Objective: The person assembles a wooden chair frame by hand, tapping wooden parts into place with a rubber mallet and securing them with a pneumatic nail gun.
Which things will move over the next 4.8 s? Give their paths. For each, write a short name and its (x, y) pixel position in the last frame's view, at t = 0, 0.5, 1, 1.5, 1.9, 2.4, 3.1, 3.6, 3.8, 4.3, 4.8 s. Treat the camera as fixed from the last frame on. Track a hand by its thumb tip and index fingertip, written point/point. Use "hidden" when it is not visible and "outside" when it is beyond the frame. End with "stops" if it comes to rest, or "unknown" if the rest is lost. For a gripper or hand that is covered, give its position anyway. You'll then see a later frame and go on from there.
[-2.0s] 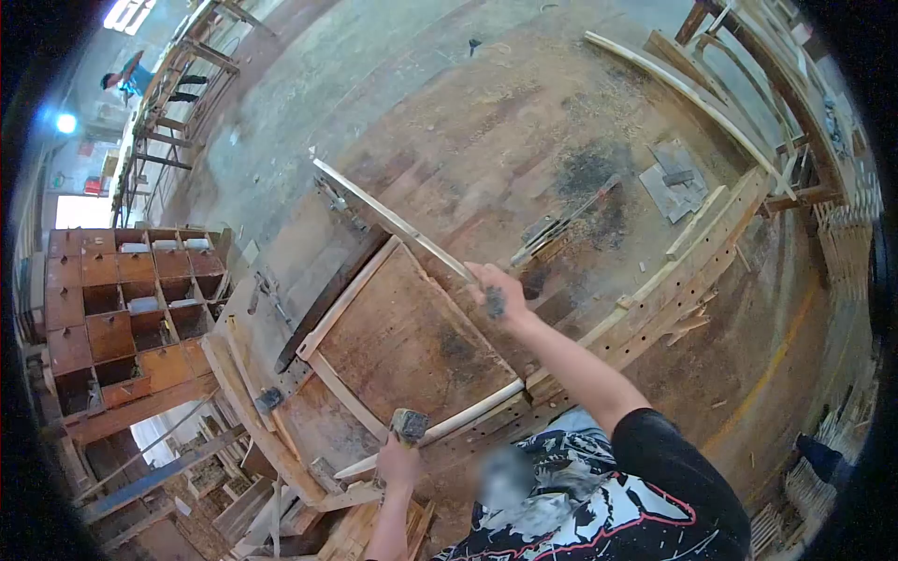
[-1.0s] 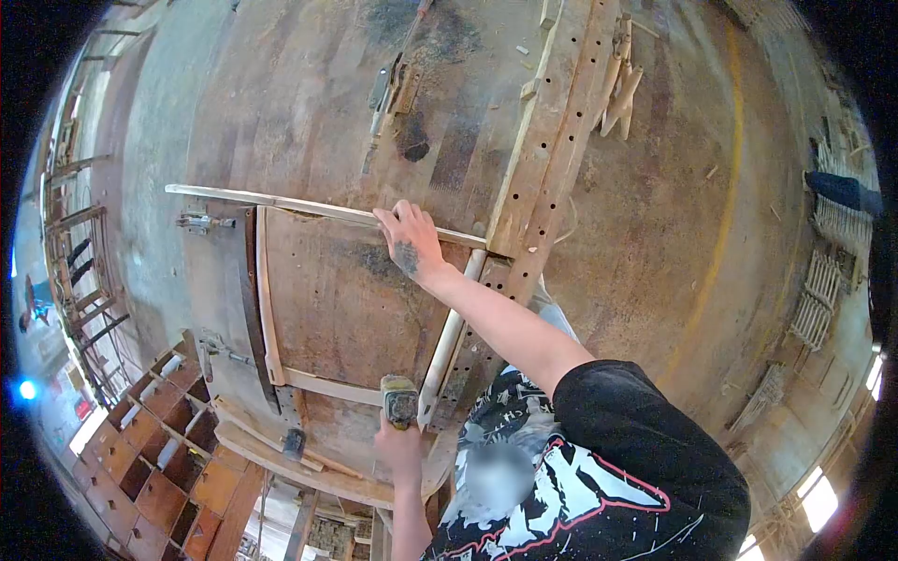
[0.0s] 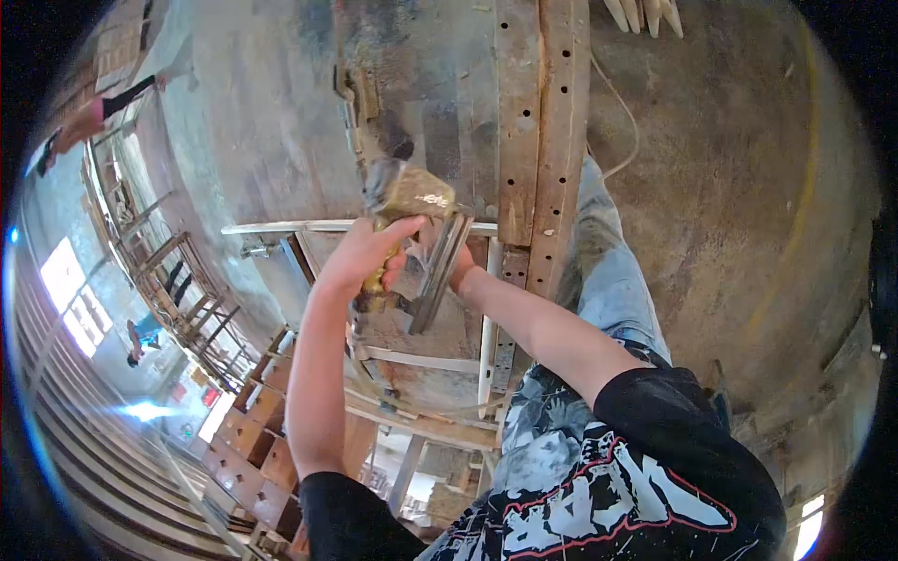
pneumatic nail gun: (407, 231) (427, 204) (376, 194) (249, 224) (268, 201) (271, 199) (268, 200) (285, 285) (361, 342) (436, 407) (399, 443)
long thin wooden strip: (344, 226) (339, 222) (306, 222) (346, 226) (347, 225) (347, 225) (350, 227) (346, 225) (343, 226) (309, 244) (309, 244)
left hand: (418, 220)/(409, 240) (455, 199)/(425, 219) (395, 191)/(368, 214) (259, 211)/(243, 232) (280, 197)/(258, 216) (283, 193)/(260, 212) (281, 196)/(258, 213) (294, 287)/(292, 295) (376, 344)/(370, 346) (448, 426)/(437, 399) (457, 476)/(408, 464)
right hand: (413, 243)/(403, 220) (409, 231)/(398, 227) (424, 256)/(413, 241) (388, 233)/(356, 217) (392, 234)/(357, 214) (389, 231)/(348, 206) (386, 232)/(356, 213) (380, 236)/(352, 218) (379, 241)/(353, 218) (426, 244)/(401, 205) (402, 438)/(414, 432)

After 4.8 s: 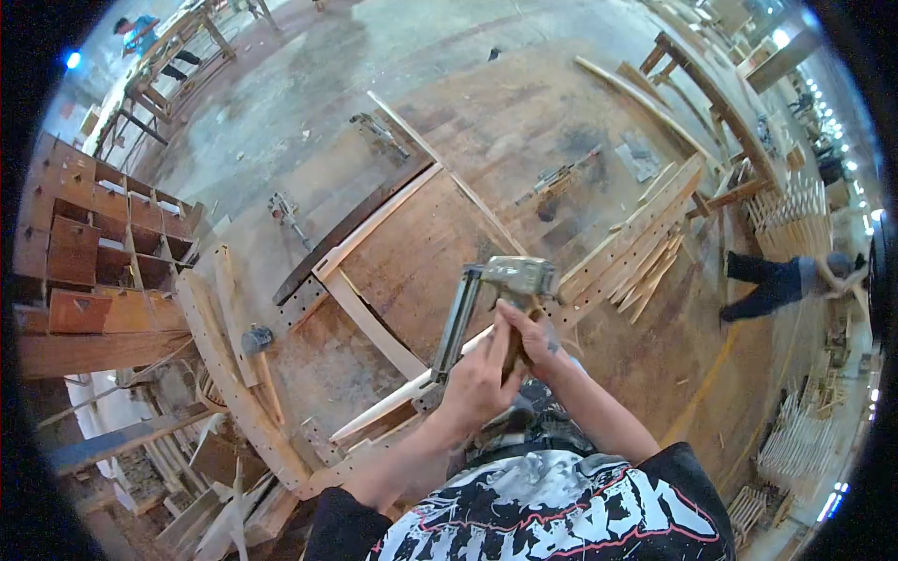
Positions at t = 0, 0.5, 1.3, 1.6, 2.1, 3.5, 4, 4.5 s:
pneumatic nail gun: (498, 302) (527, 330) (629, 322) (702, 339) (733, 338) (759, 267) (758, 326) (744, 314)
left hand: (519, 371)/(508, 318) (526, 425)/(544, 398) (556, 371)/(568, 349) (657, 356)/(659, 349) (719, 321)/(722, 319) (743, 221)/(747, 223) (641, 157)/(640, 147) (641, 156)/(638, 154)
right hand: (505, 300)/(500, 311) (543, 362)/(539, 366) (638, 314)/(641, 329) (702, 331)/(704, 343) (726, 335)/(726, 343) (754, 295)/(754, 296) (769, 328)/(766, 333) (752, 317)/(750, 322)

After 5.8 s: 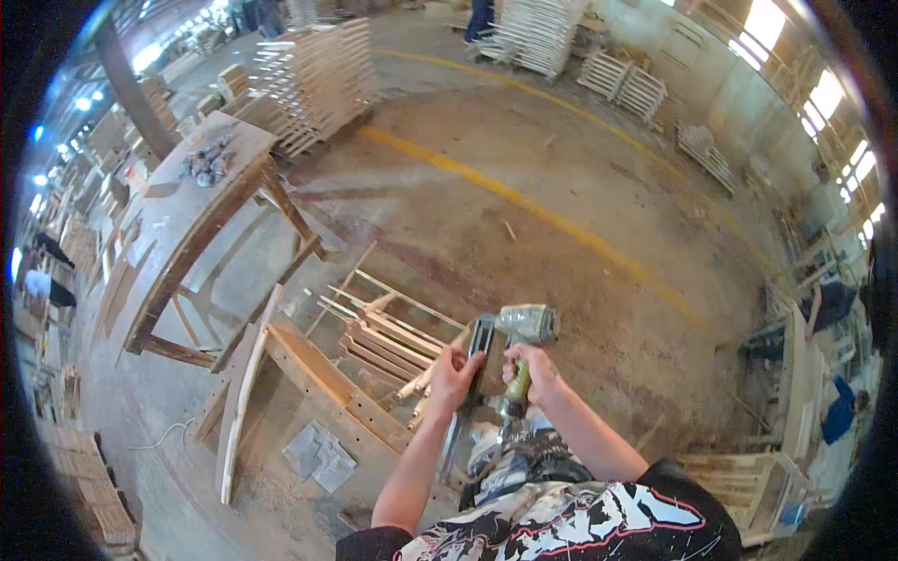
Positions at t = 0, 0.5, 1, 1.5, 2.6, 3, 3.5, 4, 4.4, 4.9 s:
pneumatic nail gun: (508, 351) (523, 354) (601, 372) (615, 468) outside outside outside outside outside outside
left hand: (480, 353)/(466, 358) (497, 346)/(502, 361) (573, 378)/(574, 388) (580, 495)/(577, 497) outside outside outside outside outside outside
right hand: (510, 351)/(513, 357) (527, 351)/(531, 353) (605, 367)/(608, 367) (619, 465)/(623, 463) (573, 560)/outside outside outside outside (604, 555)/outside outside

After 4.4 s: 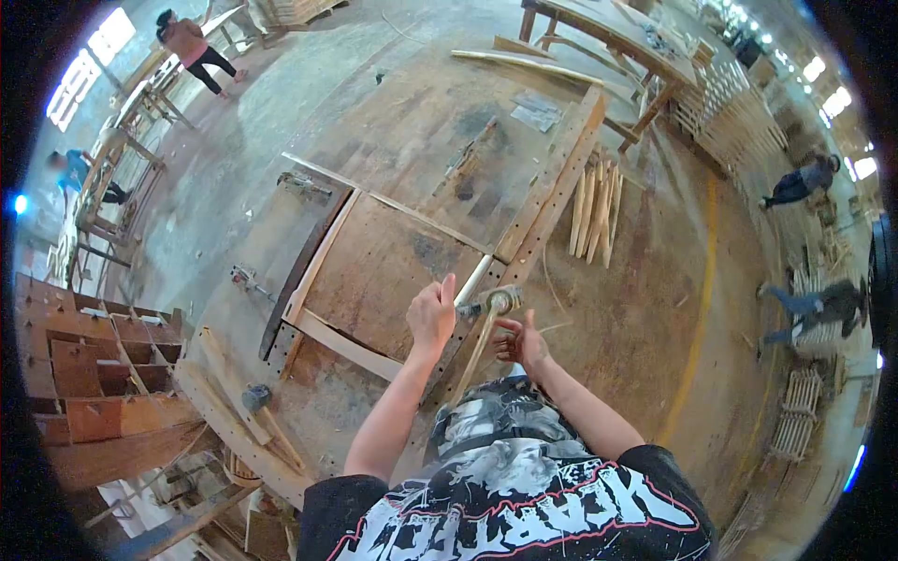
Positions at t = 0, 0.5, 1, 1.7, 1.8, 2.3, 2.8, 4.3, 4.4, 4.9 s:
pneumatic nail gun: (491, 302) (451, 261) (376, 278) (389, 253) (389, 250) (400, 259) (345, 389) hidden (306, 442) (306, 442)
long thin wooden strip: (386, 201) (386, 201) (375, 195) (368, 200) (369, 199) (378, 199) (389, 202) (378, 197) (376, 193) (374, 148)
left hand: (451, 278)/(446, 300) (441, 256)/(441, 268) (389, 287)/(380, 296) (401, 263)/(389, 269) (403, 262)/(389, 267) (421, 261)/(393, 268) (373, 391)/(341, 393) (220, 285)/(217, 288) (274, 322)/(270, 330) (354, 333)/(344, 342)
right hand: (522, 312)/(496, 323) (435, 292)/(434, 306) (414, 204)/(416, 200) (396, 199)/(399, 196) (400, 199)/(400, 194) (456, 242)/(449, 222) (461, 256)/(451, 235) (457, 256)/(463, 222) (460, 245)/(466, 223) (459, 199)/(474, 188)

